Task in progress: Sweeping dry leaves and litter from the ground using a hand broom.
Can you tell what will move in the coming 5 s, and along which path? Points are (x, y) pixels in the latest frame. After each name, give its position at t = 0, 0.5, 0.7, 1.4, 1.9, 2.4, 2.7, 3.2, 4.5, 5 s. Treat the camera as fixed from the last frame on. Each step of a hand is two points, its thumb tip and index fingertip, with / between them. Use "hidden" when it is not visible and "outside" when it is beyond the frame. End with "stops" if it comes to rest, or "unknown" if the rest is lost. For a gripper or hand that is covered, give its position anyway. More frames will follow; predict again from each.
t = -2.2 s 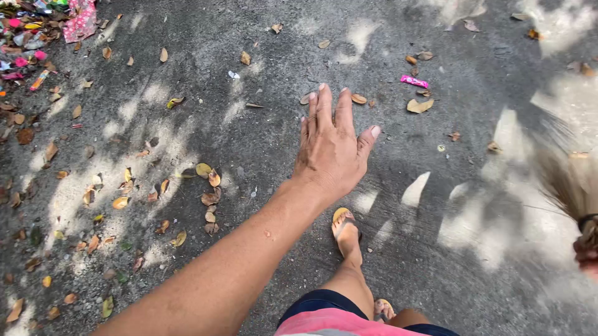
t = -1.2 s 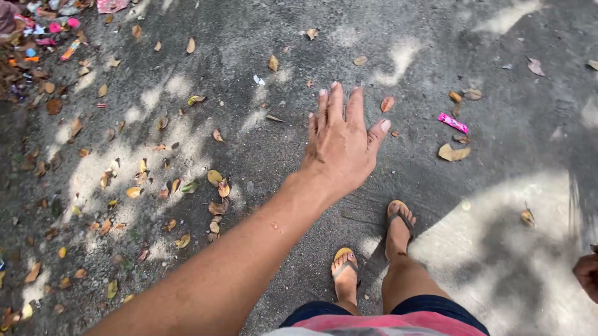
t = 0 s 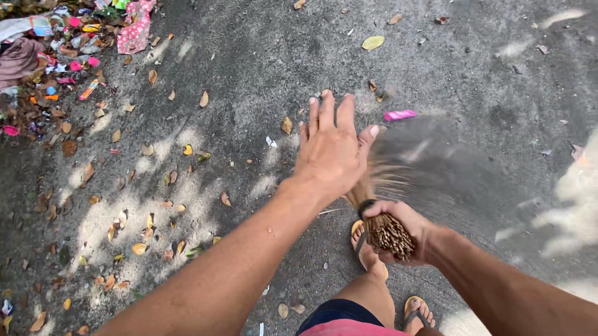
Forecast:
stick hand broom: (366, 201) outside (479, 116) outside outside outside outside hidden outside outside
pink candy wrapper: (400, 115) (364, 62) (364, 62) (364, 62) outside (172, 96) stops
left hand: (375, 128)/(345, 94) (370, 72)/(345, 24) (363, 51)/(335, 13) outside outside outside outside outside outside outside
right hand: (377, 212)/(382, 227) (593, 159)/(571, 177) (463, 111)/(460, 118) outside outside outside outside outside outside outside

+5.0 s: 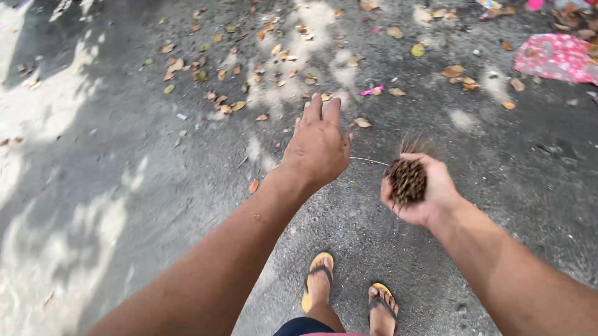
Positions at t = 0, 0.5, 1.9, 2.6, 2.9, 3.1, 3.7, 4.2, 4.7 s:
stick hand broom: (409, 170) (273, 319) (283, 135) (285, 99) (218, 106) (182, 158) (174, 90) (169, 124) (110, 118)
left hand: (349, 134)/(335, 97) (274, 208)/(245, 185) (155, 181)/(139, 169) (160, 115)/(144, 107) (152, 95)/(137, 87) (145, 91)/(131, 82) (89, 104)/(77, 96) (77, 108)/(64, 100) (75, 80)/(65, 74)
right hand: (408, 159)/(399, 167) (266, 299)/(272, 313) (256, 160)/(261, 165) (287, 93)/(286, 104) (214, 123)/(218, 130) (185, 151)/(189, 158) (167, 107)/(173, 113) (177, 110)/(180, 121) (106, 115)/(109, 120)

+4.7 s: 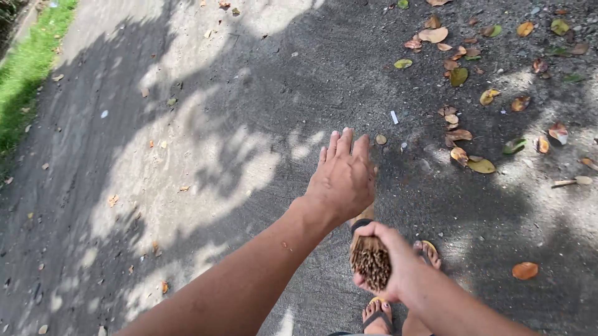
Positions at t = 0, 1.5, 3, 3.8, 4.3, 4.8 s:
stick hand broom: (365, 238) (491, 32) outside outside outside outside
left hand: (372, 168)/(361, 135) outside outside outside outside outside
right hand: (363, 229)/(361, 242) (451, 50)/(448, 60) outside outside outside outside

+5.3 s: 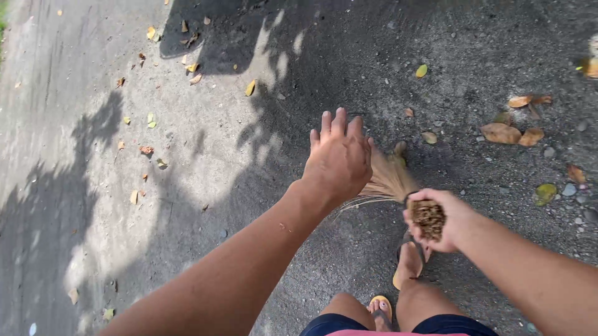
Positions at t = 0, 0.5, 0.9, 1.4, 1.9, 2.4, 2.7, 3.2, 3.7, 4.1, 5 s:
stick hand broom: (404, 191) (552, 145) outside (383, 65) outside outside outside outside outside outside outside
left hand: (370, 142)/(356, 117) (479, 74)/(465, 46) (523, 48)/(514, 16) outside outside outside outside outside outside outside outside
right hand: (419, 199)/(416, 207) (514, 166)/(508, 174) outside (387, 53)/(382, 60) (588, 42)/(580, 52) outside/(450, 5) outside outside outside outside outside

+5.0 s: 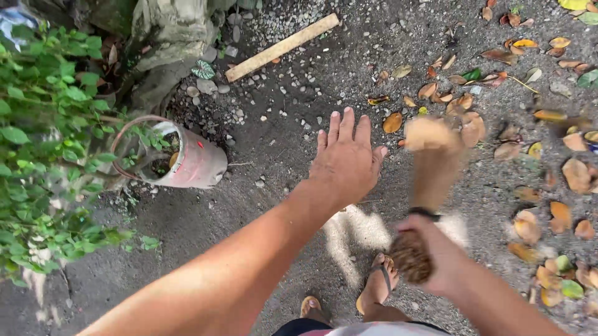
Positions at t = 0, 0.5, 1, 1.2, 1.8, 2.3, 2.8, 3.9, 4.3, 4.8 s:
stick hand broom: (428, 196) (498, 139) (298, 86) (393, 67) (350, 28) outside (443, 24) outside outside outside
left hand: (382, 149)/(362, 116) (394, 103)/(379, 73) (345, 7)/outside outside outside outside outside outside outside outside
right hand: (403, 221)/(404, 229) (490, 137)/(482, 141) (304, 78)/(305, 87) (402, 66)/(398, 74) (353, 19)/(352, 24) (452, 14)/(449, 21) (392, 51)/(387, 61) outside outside outside

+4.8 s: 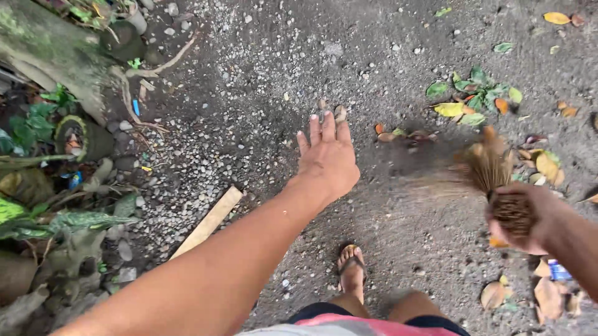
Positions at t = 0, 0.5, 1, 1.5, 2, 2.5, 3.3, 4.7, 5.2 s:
stick hand broom: (495, 182) (359, 184) (597, 96) (533, 91) (290, 72) (393, 30) outside outside outside
left hand: (346, 164)/(336, 117) (379, 108)/(368, 65) (434, 59)/(426, 16) (368, 43)/(356, 1) (288, 18)/outside (309, 6)/outside outside outside outside
right hand: (486, 192)/(482, 200) (358, 175)/(358, 184) (544, 118)/(540, 129) (490, 99)/(485, 109) (291, 60)/(290, 71) (368, 53)/(368, 64) (585, 42)/(576, 53) outside outside

